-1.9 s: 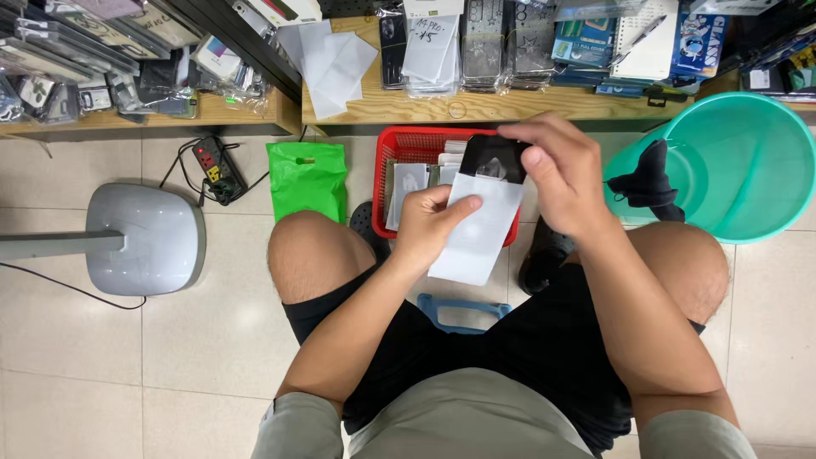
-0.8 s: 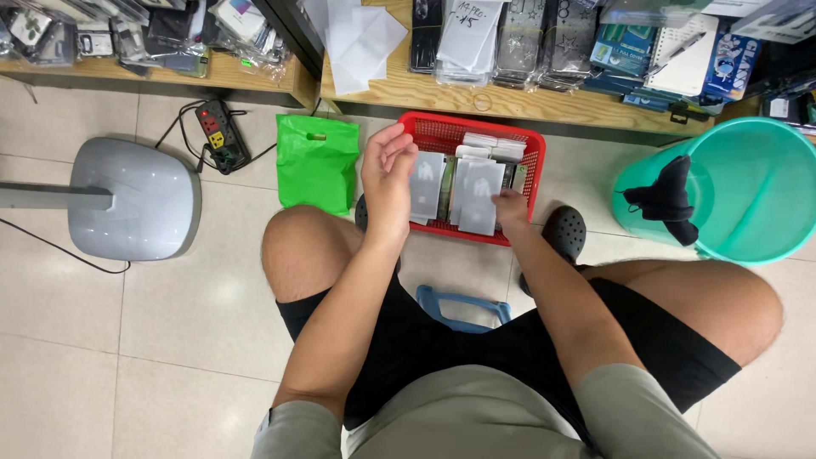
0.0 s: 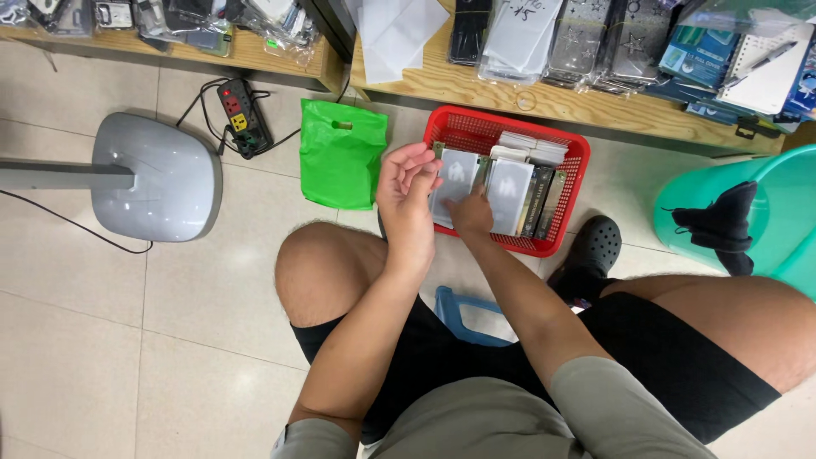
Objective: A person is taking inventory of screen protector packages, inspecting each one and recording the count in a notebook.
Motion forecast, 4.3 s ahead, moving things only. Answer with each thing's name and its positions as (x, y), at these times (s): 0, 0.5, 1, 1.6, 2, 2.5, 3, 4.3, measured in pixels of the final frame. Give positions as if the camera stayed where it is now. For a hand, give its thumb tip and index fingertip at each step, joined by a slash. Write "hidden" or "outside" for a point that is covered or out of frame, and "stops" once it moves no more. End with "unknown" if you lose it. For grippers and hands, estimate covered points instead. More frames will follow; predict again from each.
white paper sleeve: (456, 182) (456, 184) (514, 151) (591, 286) (601, 276) (687, 400) (727, 435) (663, 334)
black glass screen protector: hidden hidden hidden (574, 135) (565, 117) (649, 229) (746, 229) (607, 248)
left hand: (431, 167)/(423, 147) (423, 169)/(417, 153) (457, 151)/(438, 123) (512, 178)/(614, 197) (511, 181)/(612, 191) (558, 229)/(652, 285) (594, 273)/(662, 344) (594, 240)/(623, 205)
right hand: (441, 200)/(475, 192) (472, 203)/(472, 203) (544, 173)/(541, 174) (547, 272)/(539, 257) (541, 270)/(534, 271) (773, 297)/(667, 173) outside outside/(724, 145)

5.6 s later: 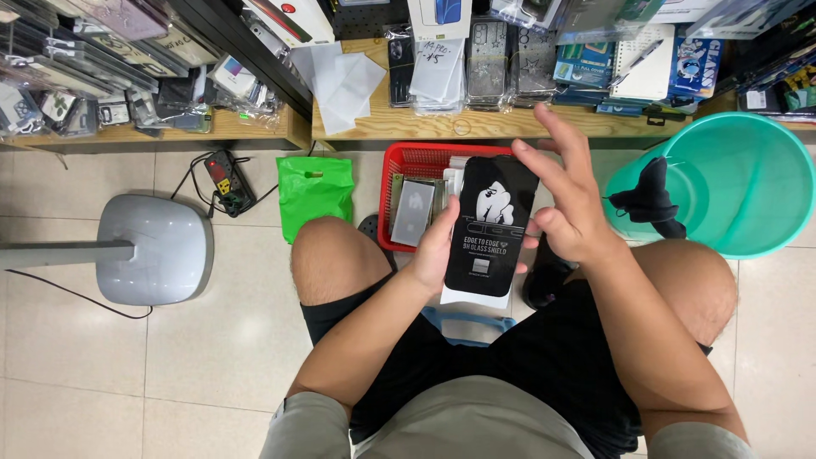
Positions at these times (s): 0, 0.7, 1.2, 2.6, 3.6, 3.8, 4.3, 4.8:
white paper sleeve: (474, 296) (445, 273) (455, 291) (452, 291) (445, 276) (444, 276) (443, 264) (440, 272)
black glass screen protector: (490, 226) (443, 194) (484, 222) (473, 227) (449, 199) (445, 198) (432, 193) (435, 195)
left hand: (456, 190)/(522, 207) (402, 167)/(476, 173) (454, 194)/(509, 203) (451, 191)/(503, 190) (406, 170)/(481, 173) (404, 173)/(481, 177) (393, 168)/(466, 174) (393, 167)/(473, 177)
right hand: (542, 217)/(513, 142) (471, 314)/(445, 255) (518, 237)/(515, 158) (467, 262)/(450, 197) (457, 334)/(426, 282) (454, 329)/(425, 277) (489, 305)/(466, 250) (488, 320)/(459, 270)

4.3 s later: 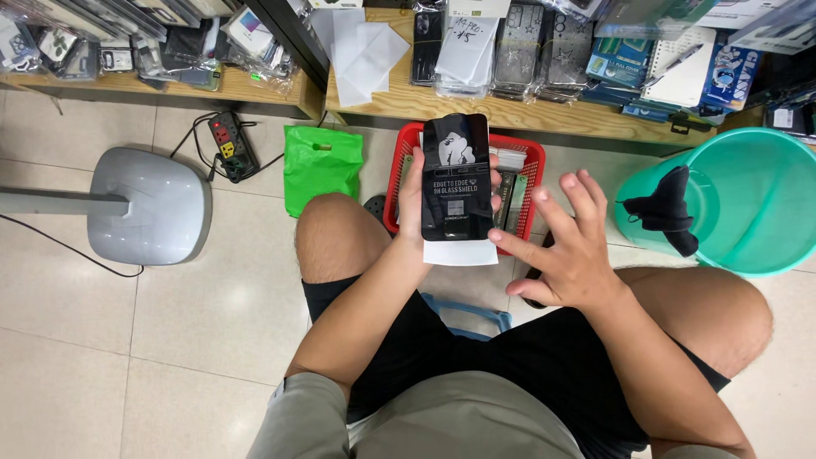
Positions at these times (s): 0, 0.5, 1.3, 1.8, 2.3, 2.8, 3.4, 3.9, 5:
white paper sleeve: (459, 251) (456, 259) (467, 296) (461, 300) (471, 224) (494, 238) (511, 239) (513, 247) (507, 241)
black glass screen protector: (456, 177) (460, 179) (495, 215) (503, 236) (487, 196) (511, 200) (537, 193) (534, 234) (528, 226)
left hand: (418, 146)/(494, 160) (419, 145)/(502, 164) (462, 170)/(536, 205) (470, 176)/(547, 248) (479, 175)/(504, 178) (503, 207)/(521, 179) (533, 269)/(536, 175) (523, 296)/(547, 201) (517, 304)/(549, 216)
right hand: (508, 298)/(489, 239) (505, 313)/(480, 259) (547, 286)/(532, 218) (578, 268)/(567, 185) (494, 323)/(469, 262) (516, 295)/(493, 233) (544, 281)/(525, 215) (575, 277)/(558, 194) (599, 263)/(568, 177)

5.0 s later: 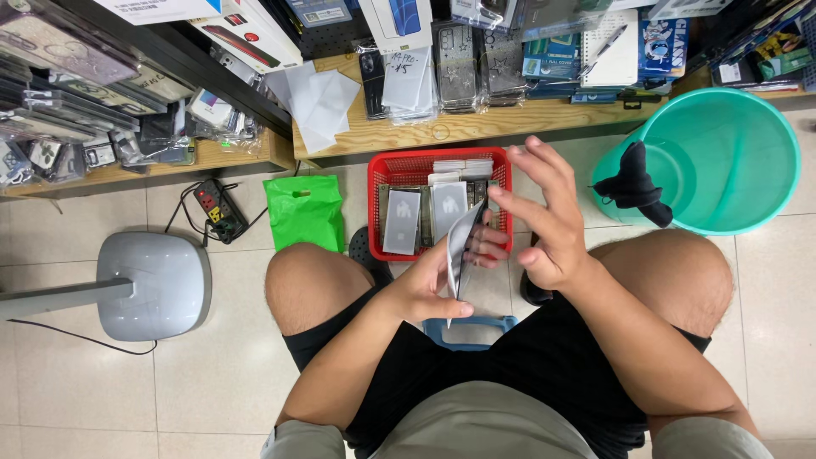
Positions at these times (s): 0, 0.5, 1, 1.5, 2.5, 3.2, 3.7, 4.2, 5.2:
white paper sleeve: (456, 258) (455, 245) (441, 234) (430, 229) (425, 225) (429, 226) (444, 226) (439, 212) (447, 255)
black glass screen protector: (473, 240) (496, 233) (568, 205) (569, 222) (530, 199) (529, 206) (527, 200) (550, 164) (472, 193)
left hand: (476, 316)/(492, 226) (483, 278)/(478, 203) (433, 239)/(457, 196) (426, 234)/(443, 191) (427, 228)/(430, 187) (427, 227)/(432, 186) (435, 209)/(444, 199) (435, 217)/(440, 206) (468, 224)/(465, 232)
right hand: (529, 266)/(489, 191) (521, 218)/(502, 155) (642, 136)/(577, 105) (628, 140)/(575, 124) (601, 149)/(536, 117) (584, 133)/(523, 112) (582, 132)/(528, 116) (642, 119)/(600, 101) (511, 167)/(479, 166)

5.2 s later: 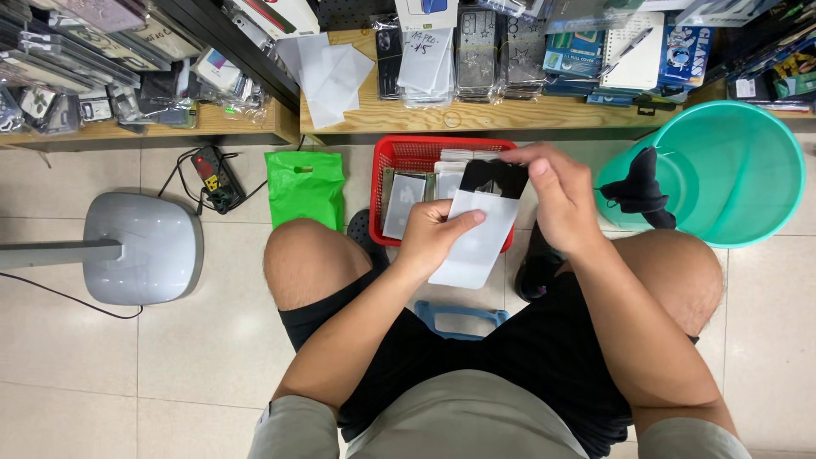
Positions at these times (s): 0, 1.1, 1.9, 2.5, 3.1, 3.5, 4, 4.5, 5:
white paper sleeve: (474, 240) (458, 205) (451, 194) stops
white paper sleeve: (403, 204) (403, 204) (381, 182) (377, 170) (304, 193) (386, 98) (309, 95) (501, 148) (542, 127)
black glass screen protector: hidden hidden hidden hidden hidden (459, 70) (406, 70) (538, 140) (563, 132)
left hand: (484, 213)/(479, 221) (378, 167)/(360, 143) (360, 177)/(343, 156) (343, 168)/(332, 150) (372, 108)/(480, 102) (408, 125)/(510, 130) (371, 142)/(458, 131) (466, 167)/(556, 211) (476, 170)/(559, 196)
right hand: (538, 158)/(503, 155) (478, 202)/(483, 201) (398, 220)/(424, 214) (421, 191)/(425, 189) (457, 207)/(452, 205) (467, 211)/(463, 193) (480, 196)/(472, 183) (613, 125)/(526, 78) (660, 57)/(592, 28)

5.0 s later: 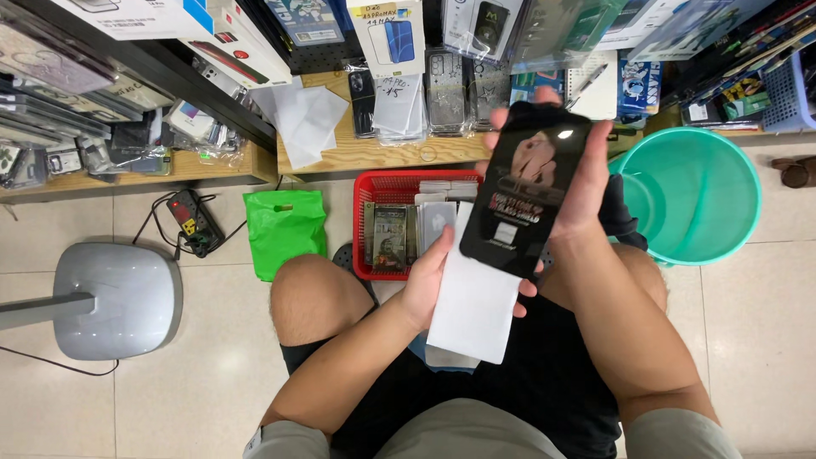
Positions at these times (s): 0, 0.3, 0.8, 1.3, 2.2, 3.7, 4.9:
white paper sleeve: (477, 296) (414, 318) (372, 315) (335, 297) (287, 291) (353, 331) (350, 316)
black glass screen protector: (524, 191) (477, 235) (463, 254) (448, 238) (426, 231) (405, 216) (406, 213)
left hand: (447, 223)/(528, 244) (436, 201)/(520, 233) (425, 198)/(509, 232) (407, 200)/(476, 202) (381, 196)/(444, 189) (362, 184)/(427, 183) (353, 184)/(424, 175)
right hand: (603, 126)/(541, 100) (531, 166)/(471, 147) (512, 188)/(457, 178) (510, 202)/(484, 147) (446, 297)/(417, 234) (411, 320)/(385, 270) (415, 341)/(389, 282)

